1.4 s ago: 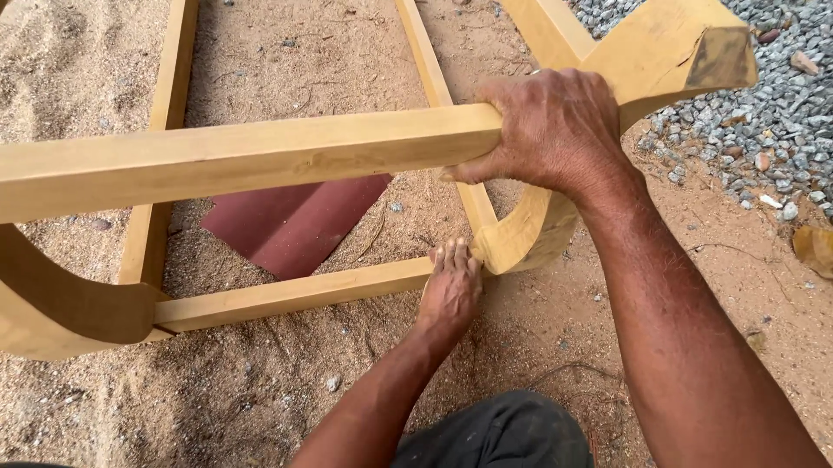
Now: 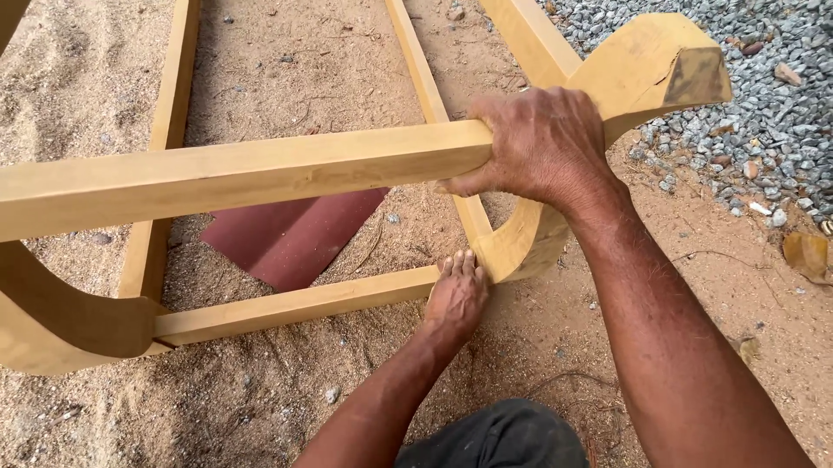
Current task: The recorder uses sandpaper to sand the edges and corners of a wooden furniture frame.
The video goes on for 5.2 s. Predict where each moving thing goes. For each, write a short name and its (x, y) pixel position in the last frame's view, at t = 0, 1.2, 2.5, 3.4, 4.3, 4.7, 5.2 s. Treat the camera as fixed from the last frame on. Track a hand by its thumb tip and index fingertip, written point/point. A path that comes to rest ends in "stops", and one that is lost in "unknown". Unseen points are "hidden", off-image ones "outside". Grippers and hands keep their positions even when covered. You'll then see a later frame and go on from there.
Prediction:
small piece of sandpaper: (461, 266) (438, 279) (411, 275) (405, 282) (409, 281) (425, 273) (454, 267)
left hand: (471, 282)/(474, 263) (444, 296)/(446, 285) (419, 290)/(419, 276) (405, 300)/(421, 271) (419, 297)/(425, 273) (433, 294)/(441, 272) (468, 286)/(470, 264)

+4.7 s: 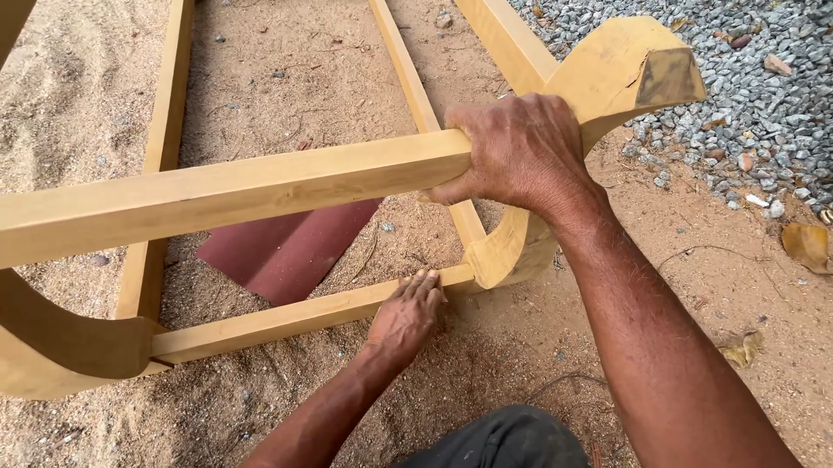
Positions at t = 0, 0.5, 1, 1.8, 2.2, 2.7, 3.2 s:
small piece of sandpaper: (422, 283) (451, 277) (454, 273) (456, 271) (453, 266) (459, 263) (454, 279)
left hand: (430, 305)/(437, 283) (465, 296)/(466, 273) (455, 295)/(467, 267) (458, 302)/(469, 265) (447, 298)/(467, 263) (454, 297)/(470, 260) (456, 307)/(469, 270)

